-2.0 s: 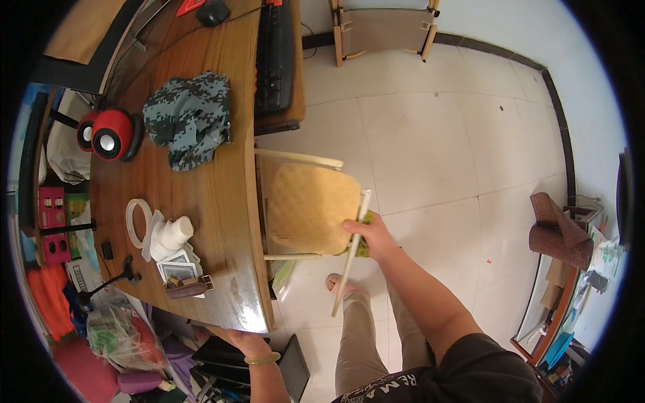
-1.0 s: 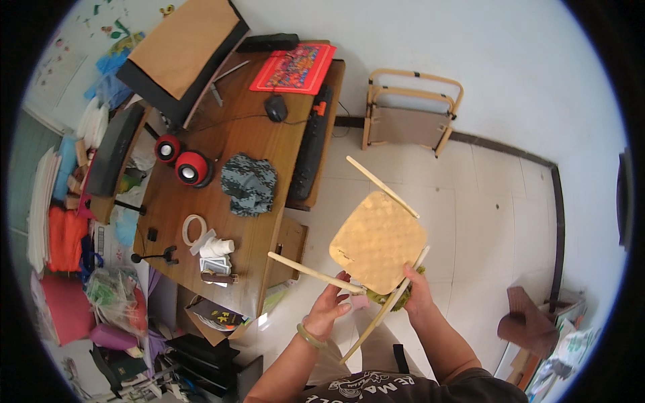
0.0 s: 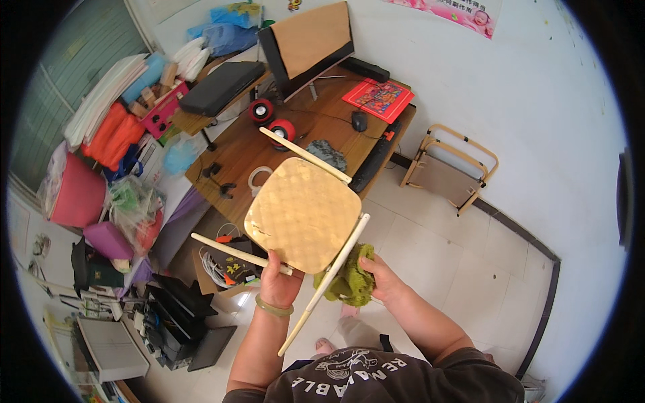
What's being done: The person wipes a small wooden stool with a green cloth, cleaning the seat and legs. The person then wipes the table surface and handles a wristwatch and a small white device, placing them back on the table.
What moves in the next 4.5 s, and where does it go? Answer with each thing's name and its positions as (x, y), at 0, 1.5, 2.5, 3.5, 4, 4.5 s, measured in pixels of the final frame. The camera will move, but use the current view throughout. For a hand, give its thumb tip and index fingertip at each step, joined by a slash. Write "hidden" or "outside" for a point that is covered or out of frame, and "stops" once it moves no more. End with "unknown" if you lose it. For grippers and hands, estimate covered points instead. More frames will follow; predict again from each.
yellowish quilted router with antennas: (303, 215) (216, 338) (248, 351) (249, 351) (260, 319) (212, 328)
green cloth: (349, 276) (242, 316) (197, 333) (196, 289) (184, 362) (238, 361)
left hand: (269, 251)/(283, 234) (207, 373)/(216, 343) (217, 365)/(234, 339) (232, 375)/(244, 348) (230, 362)/(240, 338) (205, 366)/(211, 346)
right hand: (359, 259)/(344, 250) (248, 355)/(230, 329) (214, 366)/(196, 335) (185, 288)/(193, 271) (209, 385)/(188, 380) (264, 378)/(240, 368)

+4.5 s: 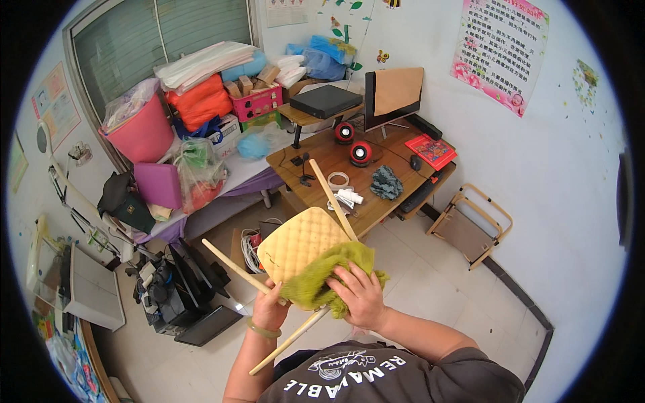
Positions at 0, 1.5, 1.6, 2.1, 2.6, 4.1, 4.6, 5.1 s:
yellowish quilted router with antennas: (305, 252) (311, 272) (312, 271) (301, 270) (315, 243) (313, 274) (320, 278) (311, 251)
green cloth: (328, 277) (327, 232) (331, 226) (326, 246) (312, 271) (322, 229) (314, 227) (317, 277)
left hand: (279, 288)/(289, 273) (300, 296)/(303, 278) (302, 296)/(306, 279) (298, 292)/(301, 274) (296, 292)/(296, 272) (306, 297)/(307, 279) (311, 296)/(313, 279) (296, 291)/(297, 274)
right hand: (340, 301)/(331, 281) (317, 260)/(326, 229) (316, 253)/(325, 225) (308, 277)/(320, 247) (307, 301)/(306, 271) (313, 254)/(318, 230) (310, 250)/(312, 226) (318, 308)/(313, 280)

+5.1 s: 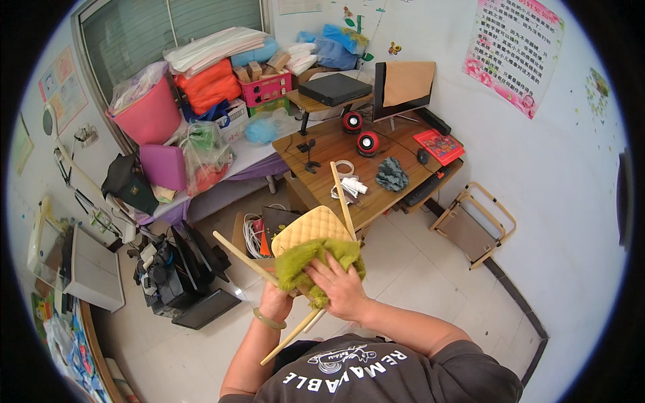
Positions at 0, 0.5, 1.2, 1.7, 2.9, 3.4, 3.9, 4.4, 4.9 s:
yellowish quilted router with antennas: (310, 237) (309, 251) (310, 237) (307, 257) (310, 251) (317, 225) (304, 238) (290, 250) (293, 242)
green cloth: (314, 264) (338, 237) (311, 266) (322, 220) (363, 265) (356, 266) (356, 272) (410, 220) (325, 271)
left hand: (293, 276)/(296, 260) (292, 281)/(297, 263) (285, 267)/(293, 257) (280, 273)/(293, 262) (237, 252)/(278, 247) (272, 277)/(289, 247) (311, 274)/(298, 254) (288, 282)/(282, 266) (296, 283)/(292, 262)
right hand: (314, 295)/(310, 266) (327, 266)/(330, 235) (315, 298)/(303, 271) (322, 245)/(321, 218) (348, 245)/(349, 233) (357, 237)/(360, 229) (354, 241)/(354, 236) (421, 204)/(422, 199) (331, 290)/(324, 269)

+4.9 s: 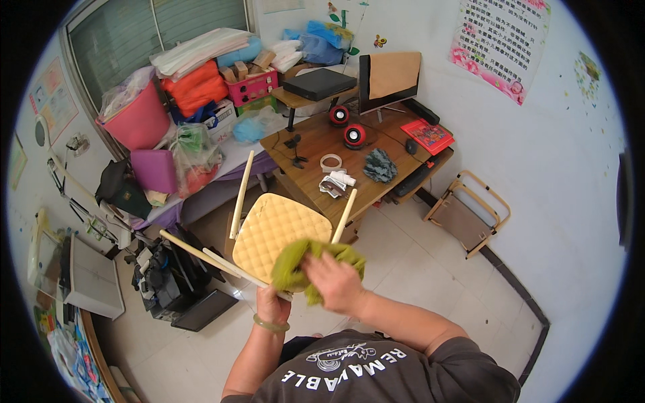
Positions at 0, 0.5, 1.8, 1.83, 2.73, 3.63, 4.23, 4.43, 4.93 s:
yellowish quilted router with antennas: (278, 237) (281, 248) (296, 233) (295, 233) (312, 228) (308, 278) (313, 273) (309, 271) (313, 277)
green cloth: (310, 264) (329, 233) (294, 267) (293, 267) (283, 259) (291, 237) (347, 225) (369, 207) (302, 236)
left hand: (282, 277)/(278, 256) (289, 284)/(280, 261) (291, 279)/(284, 259) (291, 280)/(284, 259) (299, 287)/(296, 268) (301, 298)/(300, 284) (303, 305)/(300, 279) (300, 302)/(297, 280) (303, 301)/(301, 284)
right hand: (317, 283)/(309, 262) (315, 262)/(323, 236) (300, 291)/(285, 272) (301, 287)/(287, 267) (286, 281)/(274, 258) (294, 250)/(285, 229) (333, 215)/(346, 208) (358, 191)/(372, 188) (295, 260)/(294, 228)

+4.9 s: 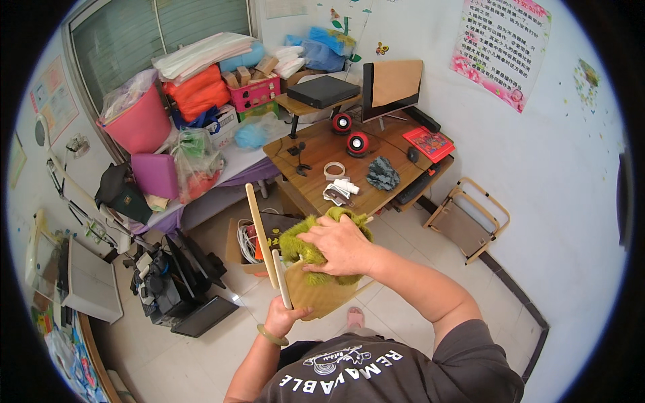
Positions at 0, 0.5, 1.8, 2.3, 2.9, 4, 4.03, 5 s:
yellowish quilted router with antennas: (321, 284) (327, 286) (338, 275) (319, 304) (315, 283) (295, 281) (296, 281) (309, 298)
green cloth: (312, 245) (362, 241) (293, 290) (301, 281) (335, 209) (351, 235) (353, 235) (328, 257)
left hand: (311, 309)/(309, 291) (315, 314)/(312, 290) (317, 298)/(305, 276) (314, 310)/(300, 277) (307, 310)/(297, 299) (289, 303)/(286, 290) (290, 303)/(287, 290) (306, 304)/(298, 293)
right hand: (305, 268)/(304, 237) (336, 241)/(340, 226) (304, 303)/(287, 289) (303, 277)/(291, 270) (344, 201)/(341, 197) (373, 198)/(349, 207) (373, 198)/(350, 209) (349, 231)/(329, 238)

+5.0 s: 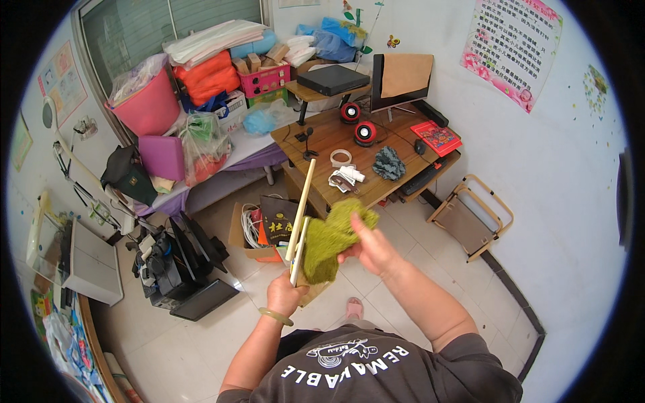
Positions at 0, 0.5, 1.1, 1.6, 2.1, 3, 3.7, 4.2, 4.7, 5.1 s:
yellowish quilted router with antennas: (310, 282) (309, 265) (321, 276) (319, 272) (308, 257) (318, 266) (314, 265) (313, 270) (321, 275) (320, 269)
green cloth: (333, 238) (327, 254) (336, 260) (345, 250) (324, 272) (345, 236) (333, 225) (342, 261) (361, 261) (384, 247)
left hand: (307, 287)/(301, 276) (316, 288)/(304, 277) (324, 293)/(315, 281) (325, 293)/(315, 283) (308, 290)/(303, 277) (322, 295)/(315, 281) (312, 288)/(309, 271) (314, 299)/(306, 278) (316, 304)/(312, 284) (305, 301)/(302, 275)
right hand: (355, 213)/(335, 220) (318, 264)/(320, 243) (327, 257)/(331, 247) (347, 235)/(345, 227) (318, 275)/(323, 256) (353, 211)/(351, 200) (333, 241)/(340, 208) (333, 226)/(338, 211) (341, 230)/(348, 220) (388, 198)/(392, 198)

